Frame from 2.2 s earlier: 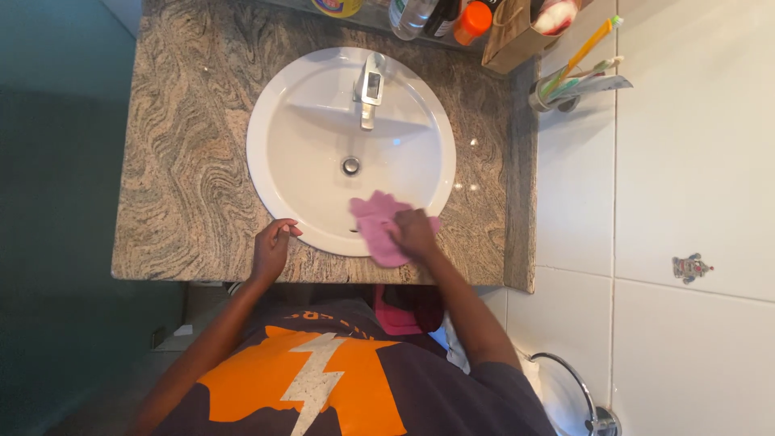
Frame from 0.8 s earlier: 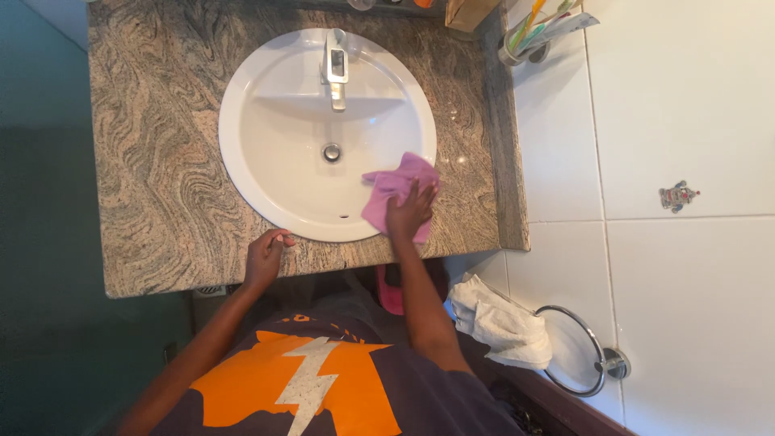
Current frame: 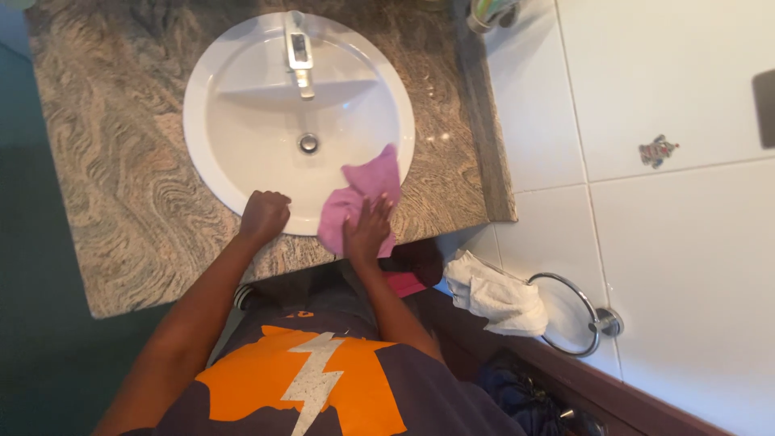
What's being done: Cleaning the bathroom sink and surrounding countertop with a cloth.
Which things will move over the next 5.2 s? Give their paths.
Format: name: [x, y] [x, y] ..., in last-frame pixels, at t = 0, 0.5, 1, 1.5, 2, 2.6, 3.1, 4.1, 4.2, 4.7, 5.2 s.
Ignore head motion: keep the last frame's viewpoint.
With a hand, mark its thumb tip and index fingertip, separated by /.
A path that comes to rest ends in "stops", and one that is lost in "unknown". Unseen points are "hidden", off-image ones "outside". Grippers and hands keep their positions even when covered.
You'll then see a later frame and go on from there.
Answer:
purple cleaning cloth: [361, 206] [387, 199] [437, 151] [423, 181] [421, 183] [435, 164] [441, 182] [439, 114] [438, 98] [386, 51] [377, 50]
left hand: [286, 205]/[291, 202] [292, 197]/[286, 198] [284, 191]/[279, 197] stops
right hand: [351, 216]/[371, 194] [380, 209]/[400, 184] [430, 154]/[454, 139] [397, 214]/[414, 191] [405, 176]/[428, 156] [406, 169]/[414, 143] [424, 176]/[451, 156] [415, 100]/[438, 80] [413, 83]/[439, 65] [340, 29]/[346, 9] [348, 30]/[353, 6]

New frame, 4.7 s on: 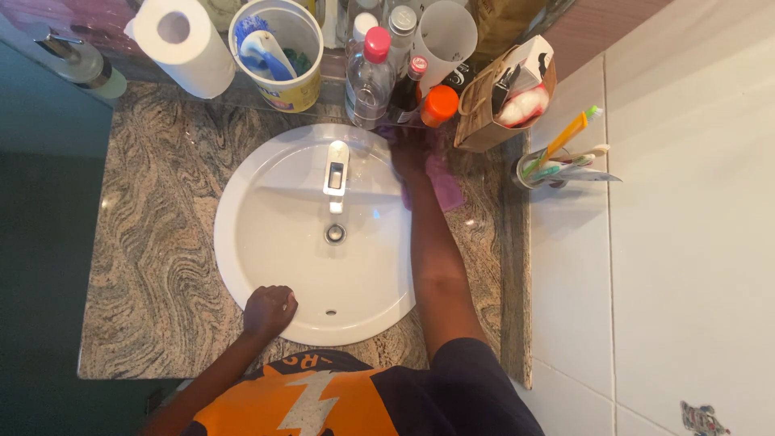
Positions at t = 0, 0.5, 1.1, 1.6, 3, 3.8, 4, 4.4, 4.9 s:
purple cleaning cloth: [426, 172] [417, 172] [453, 179] [451, 189] [451, 189] [451, 189] [451, 189] [452, 188] [463, 205]
right hand: [388, 138]/[398, 121] [395, 142]/[405, 121] [457, 153]/[474, 149] [461, 116]/[496, 109] [452, 194]/[494, 183] [475, 135]/[523, 122] [467, 135]/[513, 119] [447, 147]/[481, 129] [449, 190]/[467, 166]

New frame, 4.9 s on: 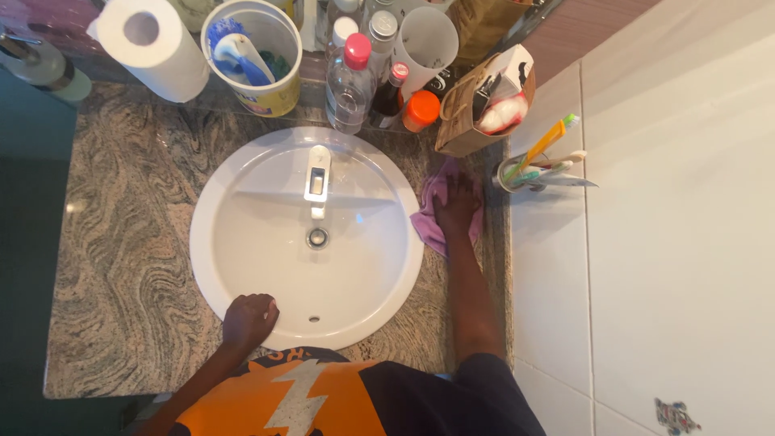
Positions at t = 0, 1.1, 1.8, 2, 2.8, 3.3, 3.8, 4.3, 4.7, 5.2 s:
purple cleaning cloth: [446, 211] [422, 246] [374, 172] [365, 173] [401, 267] [288, 358] [215, 301] [233, 198] [279, 172] [138, 218]
left hand: [273, 303]/[270, 308] [272, 305]/[268, 310] [279, 307]/[274, 312] [281, 310]/[276, 314] [273, 305]/[268, 309] [246, 327]/[249, 320] [171, 329]/[172, 320] [203, 294]/[195, 266] [171, 310]/[162, 283] [137, 328]/[123, 304]
right hand: [432, 195]/[449, 171] [403, 229]/[407, 207] [342, 150]/[338, 133] [333, 159]/[331, 130] [393, 269]/[390, 255] [260, 344]/[270, 326] [190, 283]/[200, 248] [218, 170]/[258, 140] [274, 125]/[301, 109] [104, 244]/[87, 210]

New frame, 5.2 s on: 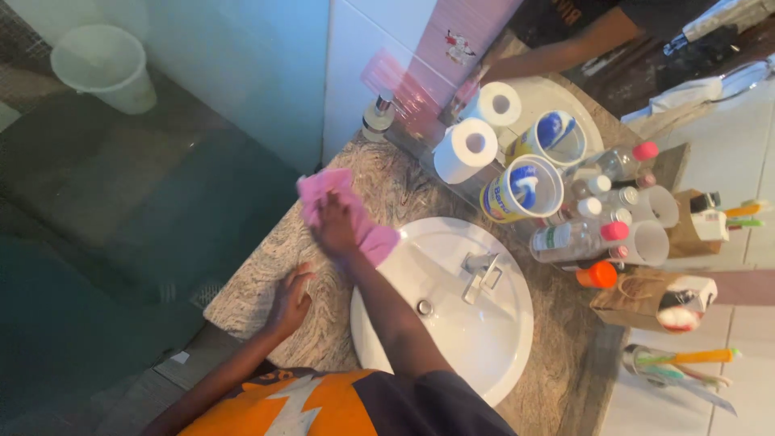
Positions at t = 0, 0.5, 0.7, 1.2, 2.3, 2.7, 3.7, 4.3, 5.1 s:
purple cleaning cloth: [344, 218] [307, 310] [304, 301] [307, 323] [313, 301] [312, 295] [293, 295] [305, 267] [291, 292]
left hand: [306, 295]/[313, 273] [288, 288]/[289, 267] [286, 283]/[289, 262] [296, 280]/[309, 265] [240, 275]/[254, 271] [299, 285]/[306, 262] [279, 299]/[276, 261] [298, 277]/[296, 240] [292, 310]/[292, 272]
right hand: [311, 221]/[319, 194] [298, 325]/[304, 305] [330, 306]/[340, 289] [340, 333]/[346, 330] [323, 367]/[327, 357] [326, 325]/[337, 297] [308, 318]/[341, 298] [314, 282]/[341, 261] [298, 292]/[335, 284]

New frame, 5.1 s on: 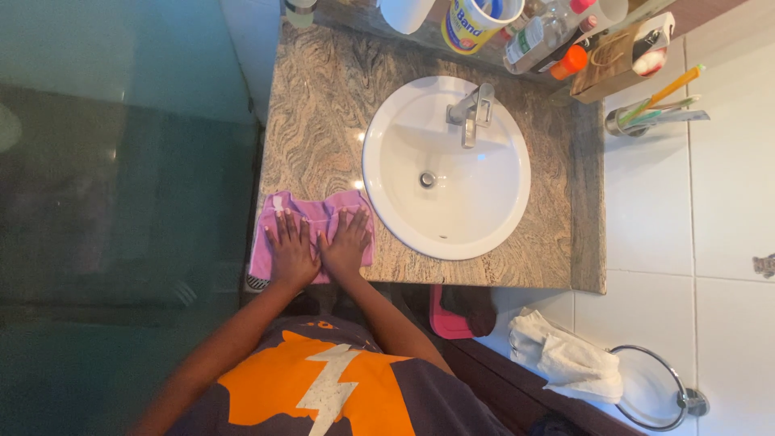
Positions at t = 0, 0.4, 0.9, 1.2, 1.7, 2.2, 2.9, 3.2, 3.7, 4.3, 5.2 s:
purple cleaning cloth: [312, 235] [309, 211] [304, 163] [306, 126] [314, 76] [329, 66] [321, 73] [317, 106] [299, 180] [296, 232] [310, 258]
left hand: [322, 249]/[303, 217] [319, 226]/[297, 193] [313, 176]/[289, 145] [313, 137]/[289, 108] [318, 78]/[295, 51] [346, 74]/[327, 36] [316, 77]/[302, 43] [305, 112]/[282, 85] [284, 196]/[260, 174] [277, 251]/[254, 226] [311, 270]/[279, 251]
right hand: [318, 232]/[346, 208] [315, 208]/[337, 181] [309, 157]/[331, 130] [310, 120]/[335, 95] [316, 72]/[339, 52] [345, 64]/[360, 50] [316, 84]/[337, 61] [309, 120]/[326, 86] [289, 195]/[306, 157] [284, 249]/[301, 210] [333, 276]/[336, 245]

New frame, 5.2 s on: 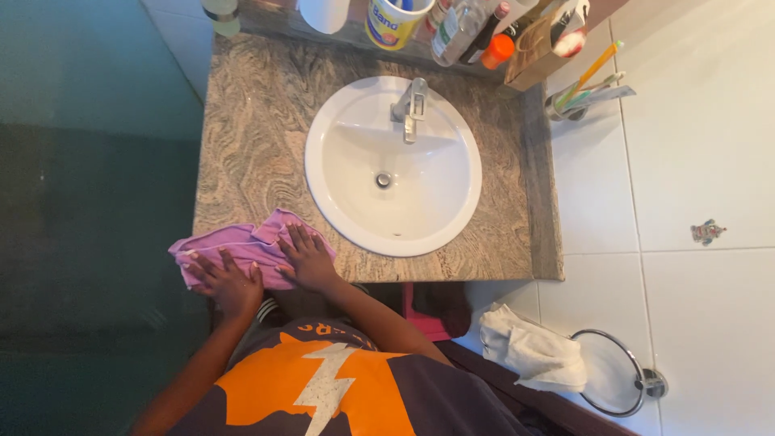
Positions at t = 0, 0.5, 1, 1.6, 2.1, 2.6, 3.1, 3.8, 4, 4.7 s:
purple cleaning cloth: [252, 252] [357, 265] [425, 273] [443, 271] [368, 274] [367, 284] [408, 237] [387, 240] [362, 237] [425, 237]
left hand: [255, 264]/[220, 247] [355, 289]/[340, 254] [399, 294]/[423, 281] [397, 289]/[422, 282] [321, 288]/[344, 279] [320, 269]/[331, 258] [361, 208]/[371, 206] [335, 253]/[342, 246] stops
right hand: [277, 268]/[278, 236] [376, 287]/[370, 265] [442, 288]/[442, 269] [437, 287]/[462, 265] [371, 292]/[394, 268] [400, 285]/[401, 294] [442, 271]/[446, 267] [375, 244]/[381, 230] [346, 222]/[353, 210] [421, 228]/[425, 233]

